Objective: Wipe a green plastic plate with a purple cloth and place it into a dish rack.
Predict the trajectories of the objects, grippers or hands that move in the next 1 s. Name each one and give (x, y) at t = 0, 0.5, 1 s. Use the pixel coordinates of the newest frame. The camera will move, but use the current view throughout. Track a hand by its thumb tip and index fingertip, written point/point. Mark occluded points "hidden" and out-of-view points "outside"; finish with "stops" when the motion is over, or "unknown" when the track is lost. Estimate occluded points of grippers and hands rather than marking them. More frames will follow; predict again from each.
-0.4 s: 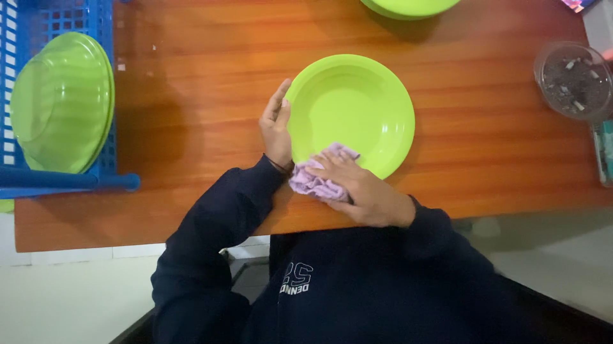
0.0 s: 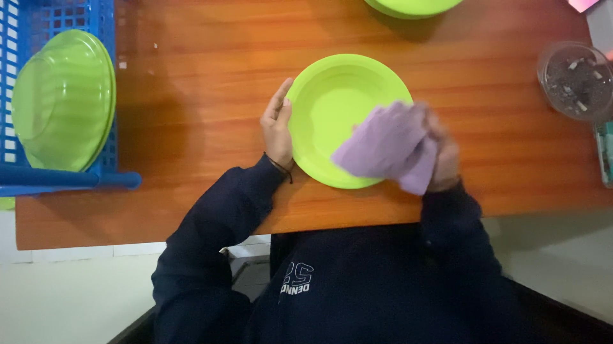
purple cloth: (388, 146) (446, 78) (448, 81)
right hand: (423, 114)/(402, 100) (489, 61)/(475, 36) (481, 63)/(484, 66)

